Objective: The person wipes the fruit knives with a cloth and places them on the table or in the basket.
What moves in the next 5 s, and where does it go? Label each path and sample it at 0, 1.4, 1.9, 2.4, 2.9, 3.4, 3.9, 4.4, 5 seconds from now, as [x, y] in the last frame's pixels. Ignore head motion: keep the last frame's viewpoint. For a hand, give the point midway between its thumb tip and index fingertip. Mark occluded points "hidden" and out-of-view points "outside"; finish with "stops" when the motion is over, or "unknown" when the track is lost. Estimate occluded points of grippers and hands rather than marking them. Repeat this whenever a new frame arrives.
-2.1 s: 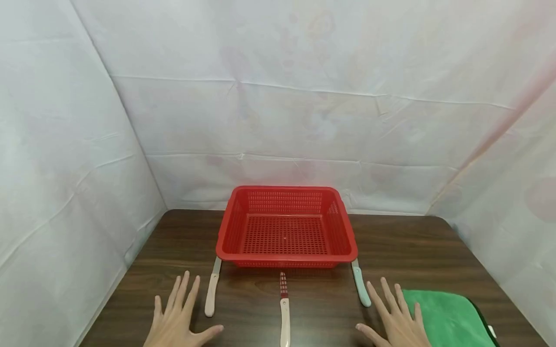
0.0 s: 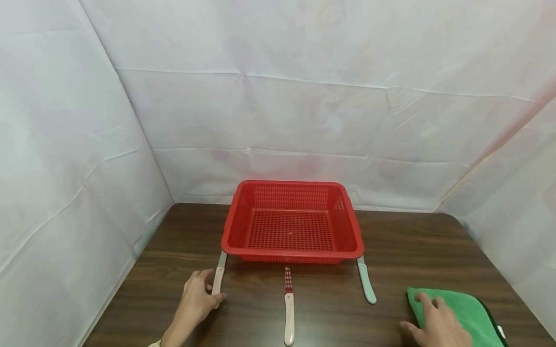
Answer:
fruit knife with cream handle: [219, 277] [209, 269] [199, 264] [188, 250] [197, 245] [229, 250] [266, 264] [290, 268] [290, 269]
green cloth with black trim: [460, 314] hidden hidden hidden [428, 294] [423, 284] [396, 277] [360, 273] [331, 266]
left hand: [215, 286] [200, 285] [185, 274] [170, 263] [176, 258] [203, 264] [239, 272] [263, 273] [268, 273]

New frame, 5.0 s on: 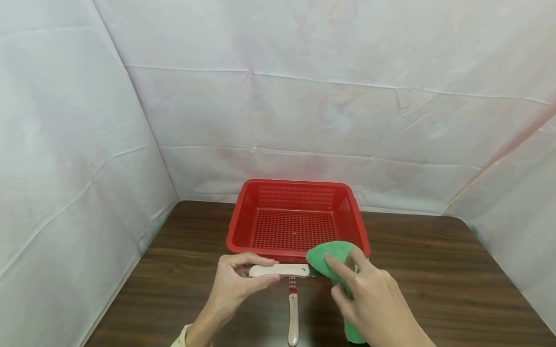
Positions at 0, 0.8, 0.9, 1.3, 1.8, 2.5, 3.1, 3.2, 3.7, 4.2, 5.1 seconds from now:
green cloth with black trim: [341, 268] [351, 284] [354, 284] [353, 279] [343, 264] [354, 281] [358, 280] [356, 278] [342, 264] [348, 283] [350, 277]
right hand: [331, 273] [353, 282] [357, 281] [358, 273] [331, 281] [355, 280] [360, 273] [359, 271] [332, 281] [348, 280] [353, 274]

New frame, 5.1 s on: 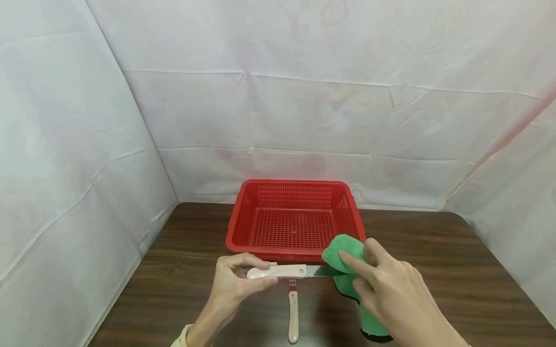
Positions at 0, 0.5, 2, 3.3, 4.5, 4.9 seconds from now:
green cloth with black trim: [347, 273] [335, 263] [359, 282] [349, 270] [350, 280] [353, 282]
left hand: [270, 277] [275, 276] [261, 265] [269, 278] [266, 278] [267, 273]
right hand: [350, 270] [330, 277] [366, 280] [352, 264] [352, 284] [357, 278]

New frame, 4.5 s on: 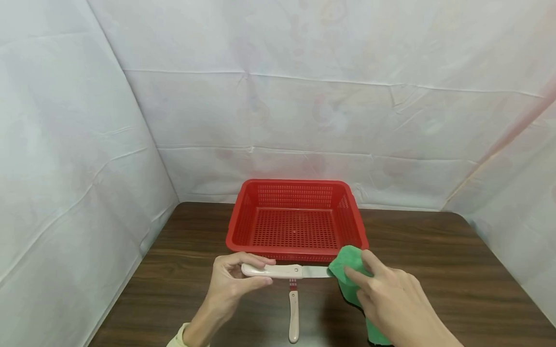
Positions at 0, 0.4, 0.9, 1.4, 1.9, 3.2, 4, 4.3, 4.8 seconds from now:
green cloth with black trim: [350, 280] [353, 281] [351, 272] [333, 262] [344, 276] [344, 269] [336, 273] [349, 279] [352, 277]
right hand: [352, 283] [357, 277] [352, 269] [333, 282] [347, 282] [345, 271] [340, 280] [352, 281] [358, 275]

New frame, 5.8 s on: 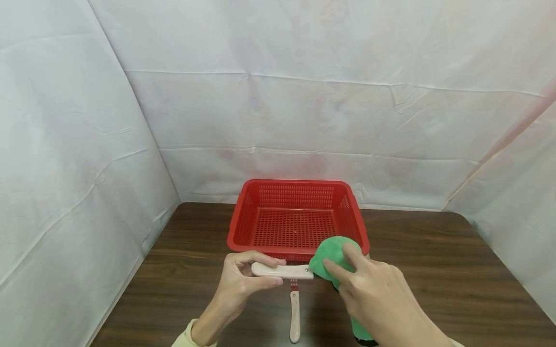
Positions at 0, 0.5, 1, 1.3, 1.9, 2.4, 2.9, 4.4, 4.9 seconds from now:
fruit knife with cream handle: [299, 272] [292, 274] [283, 266] [280, 253] [281, 235] [281, 231] [285, 231] [282, 237] [282, 237]
green cloth with black trim: [336, 260] [338, 273] [351, 277] [358, 281] [363, 286] [364, 290] [363, 293] [364, 298] [365, 298]
left hand: [277, 276] [267, 278] [256, 272] [257, 259] [261, 238] [267, 231] [273, 231] [271, 233] [277, 223]
right hand: [337, 274] [344, 285] [358, 275] [366, 277] [372, 283] [372, 284] [370, 286] [369, 292] [370, 291]

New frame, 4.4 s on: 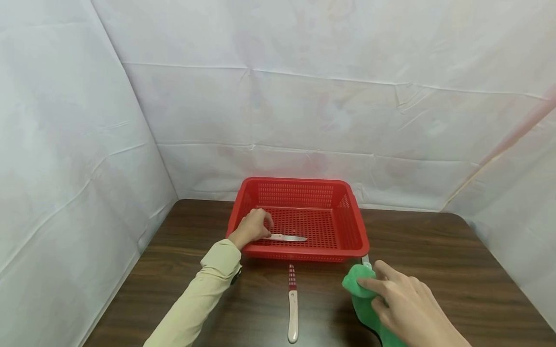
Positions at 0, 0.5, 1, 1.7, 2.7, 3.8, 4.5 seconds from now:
fruit knife with cream handle: [293, 302] [293, 302] [293, 302] [293, 302] [296, 302] [287, 294] [287, 284]
left hand: [270, 232] [277, 222] [281, 226] [292, 259] [297, 314] [279, 305] [273, 286]
right hand: [370, 295] [371, 294] [375, 295] [380, 295] stops

